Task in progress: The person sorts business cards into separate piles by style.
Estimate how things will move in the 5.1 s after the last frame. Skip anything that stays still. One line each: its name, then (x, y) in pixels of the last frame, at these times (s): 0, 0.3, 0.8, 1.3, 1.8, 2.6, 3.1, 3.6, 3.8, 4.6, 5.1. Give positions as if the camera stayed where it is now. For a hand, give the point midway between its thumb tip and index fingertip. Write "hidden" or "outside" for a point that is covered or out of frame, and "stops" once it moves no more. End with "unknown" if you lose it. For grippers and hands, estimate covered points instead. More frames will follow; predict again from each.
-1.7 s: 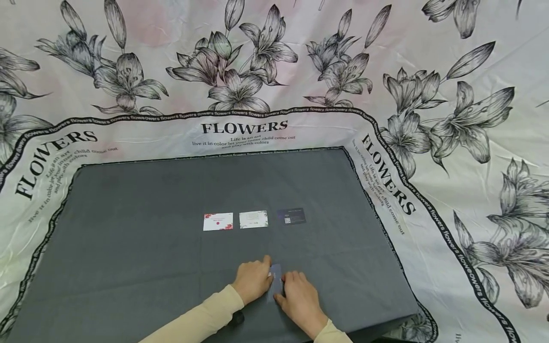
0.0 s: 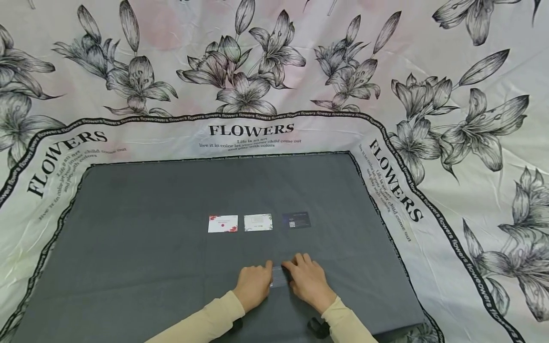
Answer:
dark navy business card with QR code: (280, 276) (280, 276) (280, 276) (280, 276) (277, 278) (275, 276) (274, 271) (290, 226) (296, 216) (299, 218) (297, 221)
left hand: (274, 274) (274, 275) (272, 274) (271, 276) (271, 273) (269, 273) (268, 270) (280, 230) (287, 217) (290, 217) (286, 221)
right hand: (291, 272) (291, 270) (290, 272) (290, 276) (290, 277) (289, 274) (292, 266) (306, 228) (313, 213) (315, 217) (313, 220)

